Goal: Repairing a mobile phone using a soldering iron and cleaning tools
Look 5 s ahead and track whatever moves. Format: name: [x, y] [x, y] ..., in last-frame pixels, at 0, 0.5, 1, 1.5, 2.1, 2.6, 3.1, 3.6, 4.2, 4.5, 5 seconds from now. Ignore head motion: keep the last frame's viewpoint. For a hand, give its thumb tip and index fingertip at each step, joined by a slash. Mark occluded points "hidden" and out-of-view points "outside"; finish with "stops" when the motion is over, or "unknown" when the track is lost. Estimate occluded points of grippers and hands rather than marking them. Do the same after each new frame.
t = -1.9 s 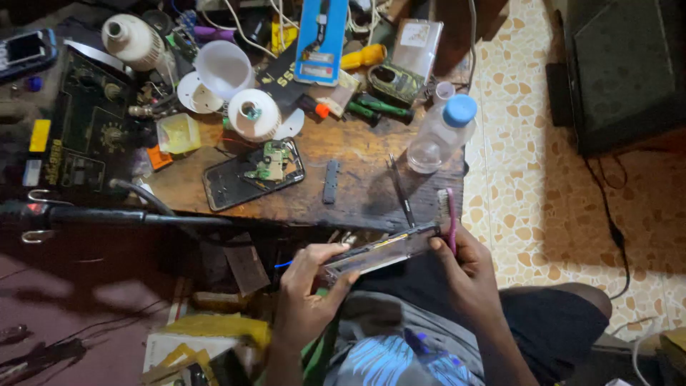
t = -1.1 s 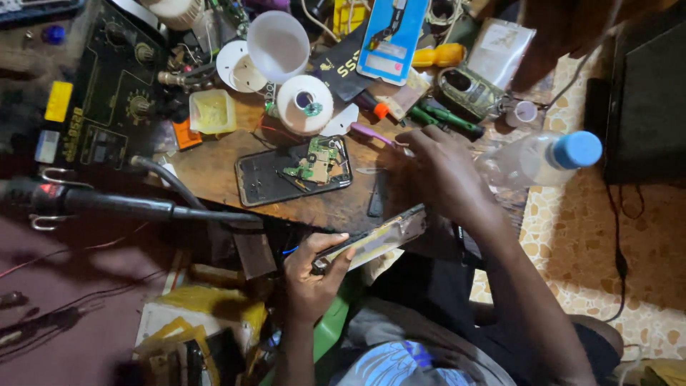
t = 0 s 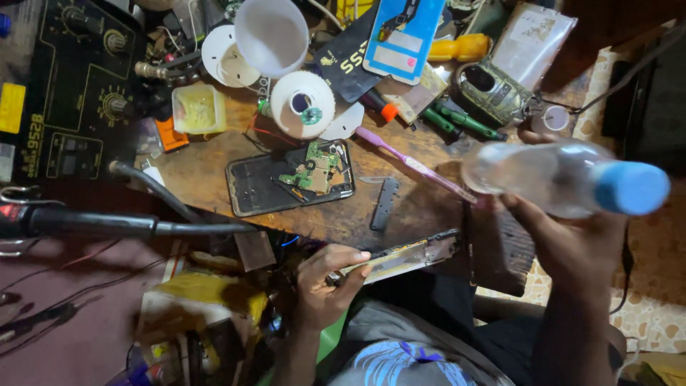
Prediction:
phone frame with grey panel: [394, 259] [401, 267] [408, 260] [442, 253] [463, 258] [464, 255] [464, 254] [470, 246] [470, 250] [478, 296] [511, 371]
clear plastic bottle with blue cap: [560, 179] [431, 130] [420, 136] stops
black tweezers: [469, 247] [469, 247] [469, 247] [496, 192] stops
left hand: [367, 265]/[366, 258] [373, 274]/[372, 265] [381, 269]/[373, 262] [413, 266]/[415, 260] [441, 297]/[450, 288] [446, 301]/[457, 291] [457, 302]/[466, 290] [446, 283]/[457, 271] [414, 269]/[420, 261] [437, 301]/[439, 294] [482, 382]/[468, 355]
right hand: [506, 197]/[549, 148] [412, 167]/[426, 111] [492, 248]/[495, 232] [499, 208]/[506, 181] [453, 293]/[468, 284] [463, 289]/[469, 287] [473, 288]/[486, 261] [467, 278]/[474, 261] [476, 254]/[511, 213] [504, 302]/[515, 268] [526, 365]/[562, 343]

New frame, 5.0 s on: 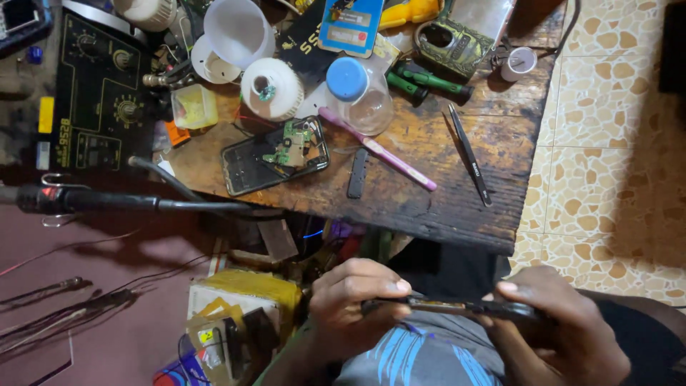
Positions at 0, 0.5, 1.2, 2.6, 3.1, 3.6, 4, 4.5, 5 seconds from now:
phone frame with grey panel: [450, 308] [486, 363] [493, 366] [442, 289] [441, 293] [439, 284] [448, 280] [438, 267] [415, 242]
left hand: [408, 312]/[400, 290] [436, 362]/[435, 342] [444, 366]/[441, 345] [407, 305]/[416, 309] [408, 301]/[413, 302] [407, 292]/[405, 294] [416, 291]/[418, 284] [400, 276]/[401, 269] [390, 246]/[393, 244]
right hand: [480, 308]/[510, 280] [528, 384]/[549, 353] outside/[546, 351] [487, 306]/[493, 294] [478, 311]/[490, 308] [479, 301]/[489, 298] [499, 295]/[497, 298] [486, 281]/[490, 273] [535, 196]/[544, 179]

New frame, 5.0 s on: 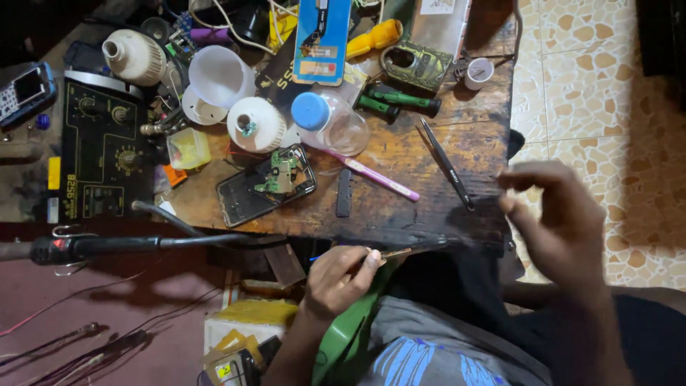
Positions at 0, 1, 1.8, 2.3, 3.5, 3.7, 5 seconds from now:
phone frame with grey panel: [399, 252] [395, 241] [403, 244] [405, 258] [400, 231] [404, 232] [402, 219]
left hand: [376, 258]/[376, 256] [379, 260]/[385, 259] [385, 260]/[384, 259] [384, 279]/[385, 273] [391, 250]/[390, 251] [386, 245]/[386, 244] [390, 235]/[388, 233]
right hand: [506, 195]/[511, 178] [412, 255]/[402, 246] [420, 273]/[411, 261] [422, 290]/[417, 285] [500, 120]/[513, 77] [447, 85]/[469, 6] [620, 305]/[570, 303]

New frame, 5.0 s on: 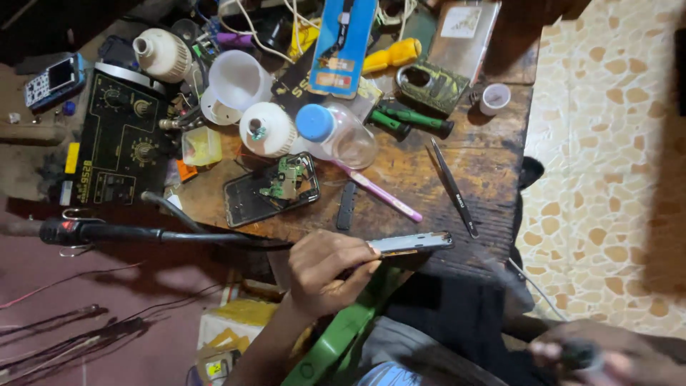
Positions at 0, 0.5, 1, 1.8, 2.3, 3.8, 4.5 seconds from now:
phone frame with grey panel: [392, 247] [410, 240] [406, 242] [413, 241] [413, 241] [418, 249] [396, 232]
soldering iron with translucent handle: [573, 352] [497, 337] [479, 338] [473, 330] [466, 329] [565, 340] [597, 356]
left hand: [377, 262]/[377, 259] [389, 252]/[387, 246] [386, 248]/[379, 248] [390, 244]/[382, 249] [391, 247]/[383, 251] [385, 247]/[383, 250] [367, 209]/[366, 204]
right hand: [622, 365]/[567, 356] [590, 352]/[552, 351] [477, 341]/[510, 341] [454, 340]/[486, 327] [460, 330]/[482, 324] [558, 354]/[530, 356] outside

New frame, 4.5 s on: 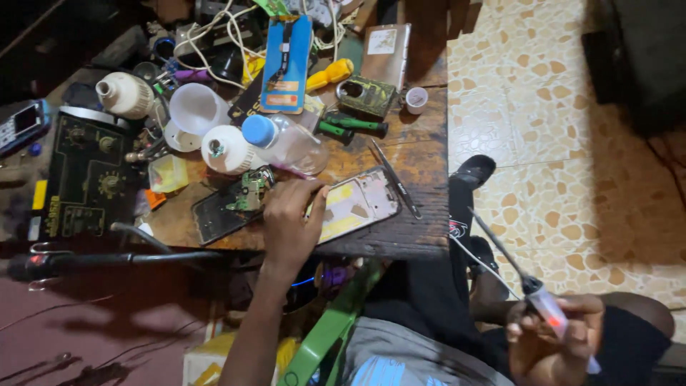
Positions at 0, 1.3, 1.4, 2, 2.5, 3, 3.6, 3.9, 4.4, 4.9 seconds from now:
phone frame with grey panel: [352, 206] [341, 219] stops
soldering iron with translucent handle: [533, 287] [428, 300] [422, 294] [409, 295] [413, 285] [427, 300] [426, 298] [423, 300] [418, 300] [436, 293]
left hand: [324, 190]/[324, 187] [421, 325]/[451, 328] [412, 323]/[445, 328] [400, 315]/[433, 326] [403, 307]/[437, 309] [425, 327]/[447, 306] [416, 318]/[455, 322] [416, 328]/[451, 324] [419, 329]/[443, 337] [421, 326]/[455, 289]
right hand: [571, 334]/[567, 309] [438, 366]/[451, 328] [434, 361]/[436, 336] [446, 344]/[446, 336] [473, 350]/[451, 341] [448, 328]/[435, 363] [442, 327]/[441, 363] [438, 329]/[431, 353] [431, 329]/[419, 347] [439, 328]/[410, 281]

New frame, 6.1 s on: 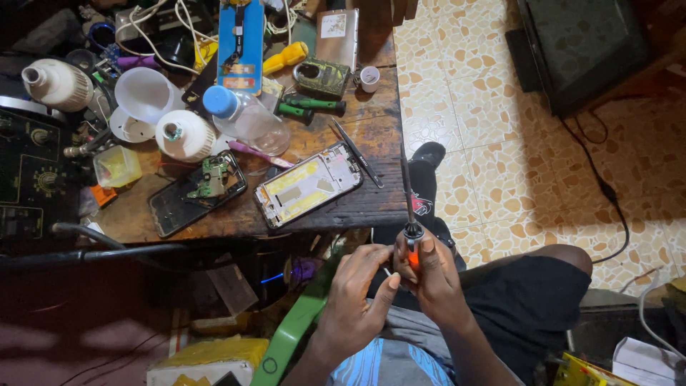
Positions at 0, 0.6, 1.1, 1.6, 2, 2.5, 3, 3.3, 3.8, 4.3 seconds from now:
soldering iron with translucent handle: [413, 233] [395, 226] [362, 209] [339, 220] [370, 220] [372, 217] [368, 222] [370, 235] [364, 241] [366, 243]
left hand: [395, 277]/[396, 253] [395, 287]/[381, 230] [357, 253]/[354, 215] [359, 263]/[376, 267] [381, 261]/[377, 274] [373, 264]/[390, 266] [360, 257]/[381, 281] [368, 282]/[364, 251] [357, 277]/[378, 307] [356, 280]/[375, 310]
right hand: [426, 241]/[398, 256] [445, 250]/[382, 213] [452, 241]/[362, 218] [453, 251]/[386, 213] [427, 247]/[396, 231] [391, 257]/[367, 235] [389, 258]/[358, 241] [373, 259]/[345, 250] [380, 256]/[350, 267] [381, 260]/[353, 269]

